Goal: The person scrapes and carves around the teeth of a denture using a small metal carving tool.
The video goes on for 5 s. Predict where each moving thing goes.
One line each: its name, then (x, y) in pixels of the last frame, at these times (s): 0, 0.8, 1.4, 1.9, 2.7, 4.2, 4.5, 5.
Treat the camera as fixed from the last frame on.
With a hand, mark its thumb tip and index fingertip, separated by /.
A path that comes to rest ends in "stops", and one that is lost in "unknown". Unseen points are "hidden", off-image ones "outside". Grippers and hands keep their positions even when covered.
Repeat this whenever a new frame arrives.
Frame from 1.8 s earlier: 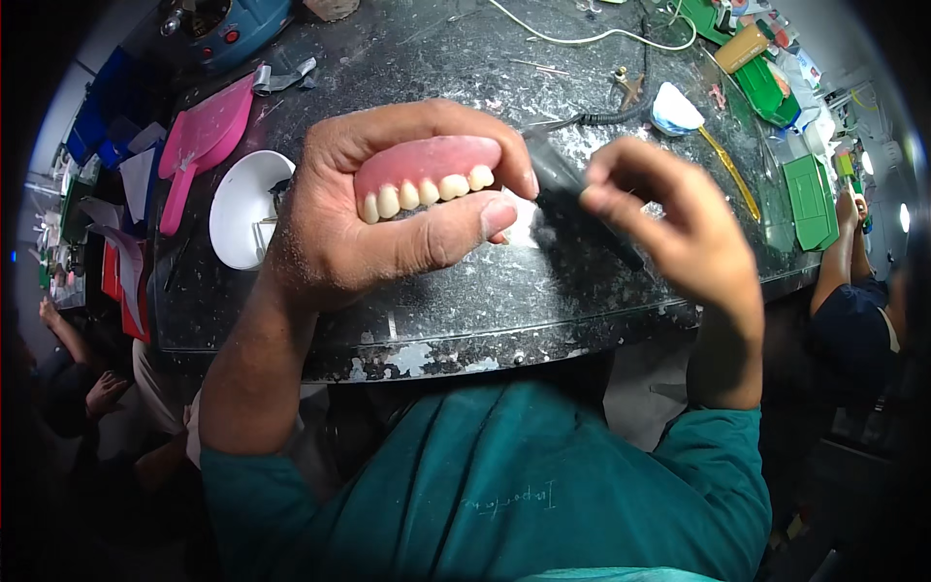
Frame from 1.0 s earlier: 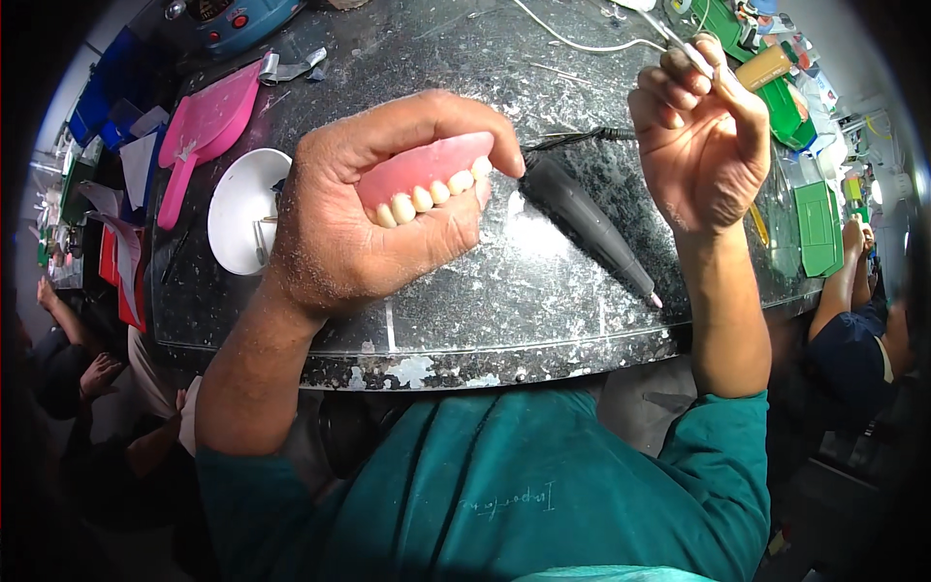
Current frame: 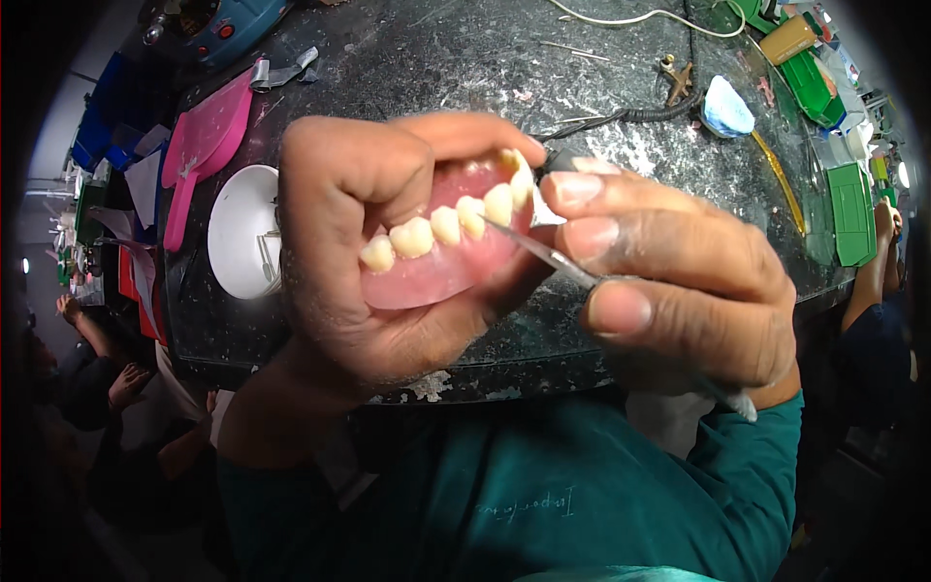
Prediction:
pink denture with white teeth: (448, 240) (466, 222) (464, 207) (462, 199) (463, 194) (482, 205) (472, 210) (474, 216)
metal carving tool: (618, 310) (596, 311) (588, 287) (576, 276) (583, 276) (593, 329) stops
left hand: (559, 327)/(419, 173) (547, 384)/(437, 179) (552, 280)/(429, 149) (498, 231)/(457, 146) (517, 240)/(476, 145) (495, 272)/(468, 105) (497, 258)/(480, 126) (503, 259)/(490, 146)
right hand: (594, 340)/(618, 315) (555, 339)/(590, 321) (511, 313)/(583, 285) (532, 263)/(557, 269) (536, 268)/(546, 248) (522, 314)/(580, 282) (536, 302)/(556, 283) (530, 307)/(549, 292)

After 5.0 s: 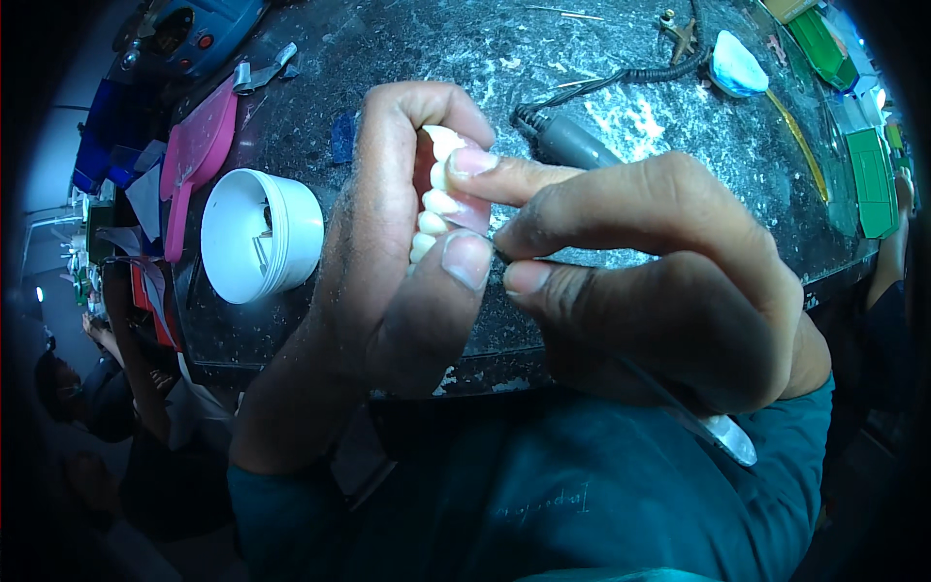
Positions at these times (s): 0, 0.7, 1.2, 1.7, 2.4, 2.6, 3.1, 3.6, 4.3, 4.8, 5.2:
pink denture with white teeth: (448, 196) (448, 202) (443, 227) (449, 222) (446, 213) (449, 220) (447, 216) (442, 210) (446, 214) (439, 212) (447, 203)
metal carving tool: (585, 324) (500, 227) (546, 257) (579, 300) (500, 239) (544, 264) (580, 315) (570, 296) (560, 265) (572, 295) (575, 286)
left hand: (477, 242)/(465, 118) (482, 220)/(492, 147) (536, 278)/(479, 135) (556, 308)/(465, 122) (507, 265)/(479, 135) (542, 297)/(474, 120) (556, 293)/(457, 106) (479, 270)/(470, 124) (499, 288)/(470, 109) (487, 358)/(476, 116) (504, 296)/(477, 108)
right hand: (519, 294)/(531, 280) (500, 262)/(477, 242) (562, 267)/(579, 283) (538, 327)/(548, 318) (537, 268)/(534, 236) (543, 320)/(548, 304) (519, 332)/(566, 297) (519, 283)/(539, 264) (563, 357)/(568, 286) (552, 357)/(569, 296) (555, 360)/(560, 284)

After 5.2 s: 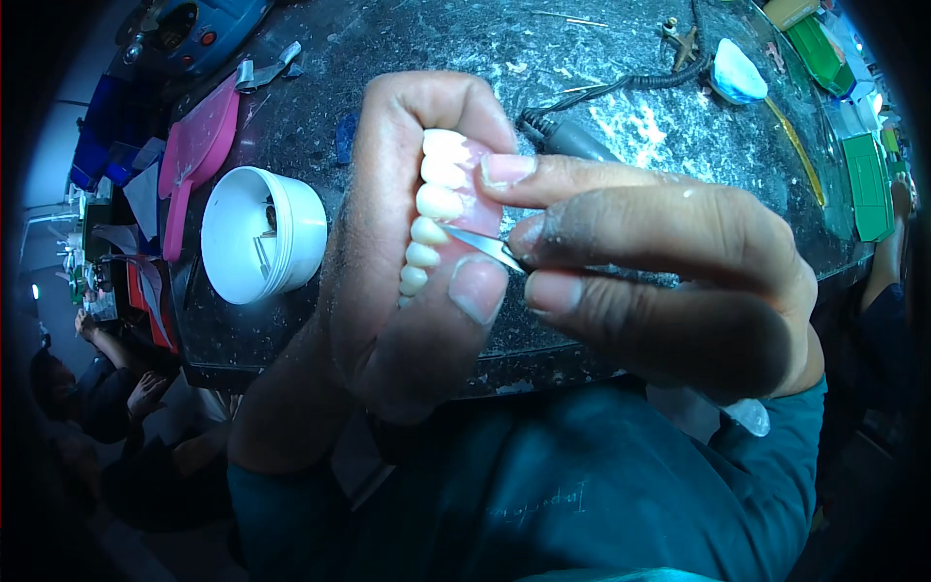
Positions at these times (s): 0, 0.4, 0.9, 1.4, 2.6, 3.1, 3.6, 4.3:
pink denture with white teeth: (451, 208) (450, 208) (449, 212) (452, 212) (445, 214) (442, 224) (442, 234) (459, 230)
metal carving tool: (579, 292) (574, 280) (571, 297) (577, 303) (575, 293) (541, 266) (526, 293) (556, 288)
left hand: (510, 302)/(480, 112) (501, 271)/(481, 117) (515, 286)/(472, 118) (542, 288)/(464, 109) (491, 229)/(487, 139) (537, 279)/(496, 152) (486, 402)/(501, 155) (460, 341)/(521, 168)
right hand: (560, 364)/(565, 290) (537, 305)/(554, 283) (532, 317)/(564, 289) (550, 324)/(574, 279) (528, 251)/(577, 274) (532, 257)/(571, 268) (535, 276)/(583, 308) (539, 282)/(626, 314)

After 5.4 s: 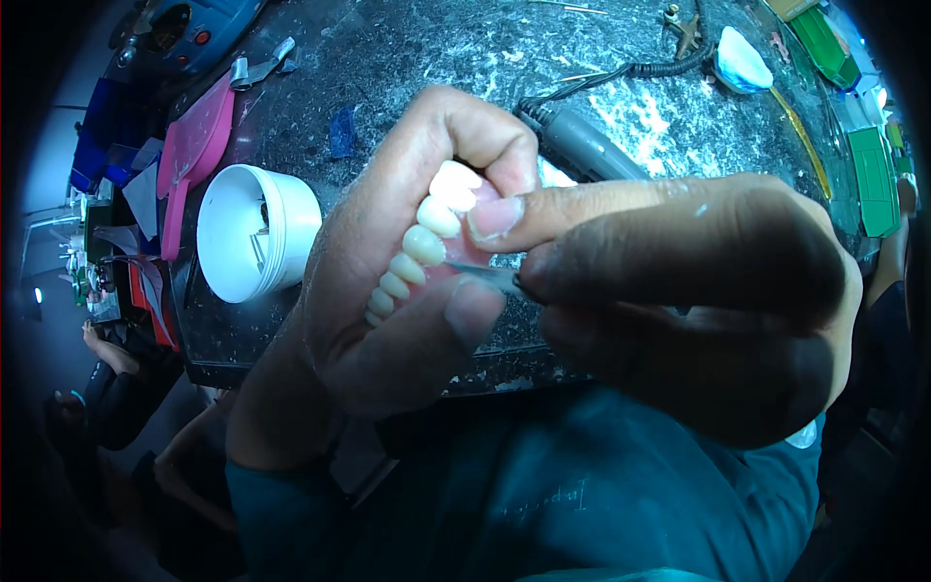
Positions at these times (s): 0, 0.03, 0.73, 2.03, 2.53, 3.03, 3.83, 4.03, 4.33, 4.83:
pink denture with white teeth: (436, 242) (433, 245) (430, 241) (432, 242) (413, 244) (426, 244) (443, 222) (439, 221) (443, 218) (435, 238)
metal carving tool: (524, 287) (521, 289) (515, 277) (538, 296) (519, 289) (530, 287) (516, 249) (507, 245) (576, 280) (587, 290)
left hand: (478, 307)/(520, 167) (481, 324)/(522, 171) (544, 313)/(510, 174) (539, 354)/(497, 155) (467, 298)/(503, 162) (494, 303)/(514, 159) (536, 276)/(528, 152) (518, 276)/(518, 159) (533, 278)/(518, 155) (499, 301)/(526, 165)
right hand: (516, 268)/(618, 327) (511, 264)/(623, 322) (552, 291)/(569, 289) (515, 323)/(553, 314) (540, 326)/(586, 338) (519, 296)/(567, 311) (537, 300)/(544, 283) (527, 291)/(526, 261) (534, 296)/(535, 281) (539, 305)/(575, 289)

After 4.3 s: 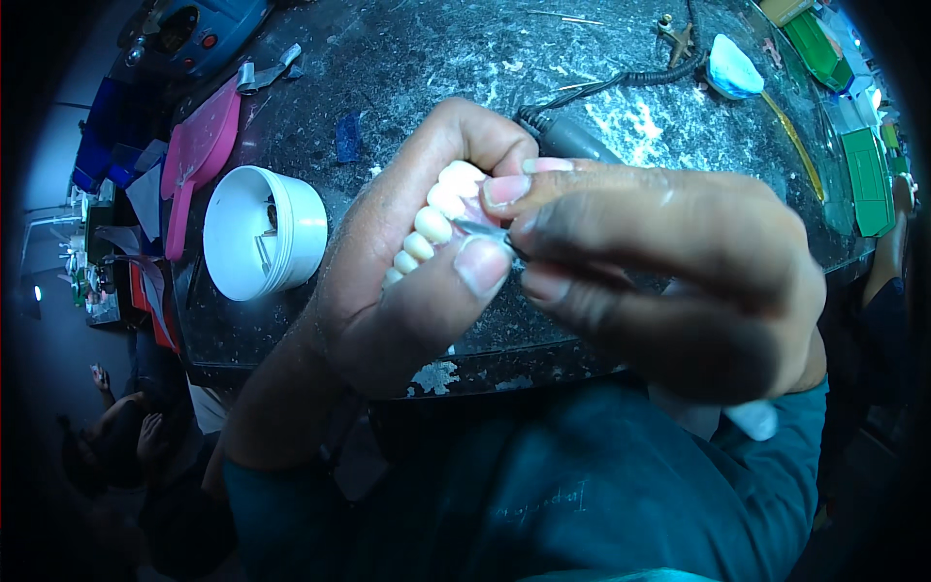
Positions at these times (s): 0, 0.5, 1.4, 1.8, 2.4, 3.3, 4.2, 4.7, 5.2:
pink denture with white teeth: (444, 218) (436, 236) (442, 218) (443, 230) (445, 214) (452, 234) (448, 225) (456, 221) (448, 223)
metal carving tool: (570, 276) (581, 284) (565, 255) (588, 292) (512, 243) (595, 302) (526, 253) (534, 230) (590, 282)
left hand: (529, 272)/(515, 159) (498, 294)/(523, 168) (525, 275)/(519, 159) (565, 292)/(519, 144) (537, 261)/(530, 154) (529, 271)/(520, 144) (541, 272)/(517, 167) (557, 276)/(536, 171) (535, 279)/(519, 167)
right hand: (530, 293)/(531, 275) (535, 300)/(569, 282) (542, 284)/(559, 253) (515, 310)/(565, 286) (523, 272)/(533, 232) (518, 298)/(580, 278) (539, 249)/(574, 262) (553, 274)/(572, 254) (529, 293)/(577, 283)

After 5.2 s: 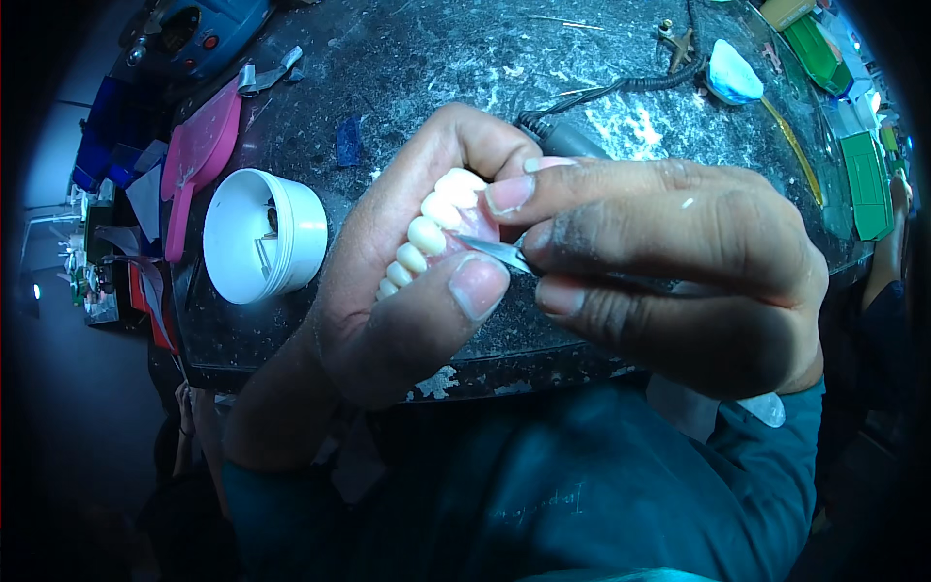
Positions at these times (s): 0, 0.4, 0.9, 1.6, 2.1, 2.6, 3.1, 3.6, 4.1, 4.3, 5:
pink denture with white teeth: (442, 228) (439, 233) (442, 229) (445, 220) (441, 233) (453, 177) (439, 219) (430, 235) stops
metal carving tool: (580, 287) (586, 298) (582, 281) (586, 275) (532, 259) (687, 192) (619, 278) (594, 297) (596, 295) stops
left hand: (525, 284)/(514, 173) (493, 283)/(527, 178) (496, 280)/(525, 180) (532, 272)/(513, 167) (499, 289)/(526, 175) (425, 157)/(499, 94) (525, 236)/(521, 142) (514, 278)/(492, 154) (505, 273)/(493, 163) (496, 270)/(493, 165) (493, 268)/(501, 175)
right hand: (521, 297)/(567, 288) (534, 306)/(572, 288) (525, 302)/(564, 286) (547, 298)/(589, 280) (546, 261)/(564, 287) (614, 179)/(625, 121) (560, 274)/(544, 238) (548, 324)/(554, 292) (551, 315)/(567, 287) (556, 314)/(572, 283) (559, 319)/(582, 291)

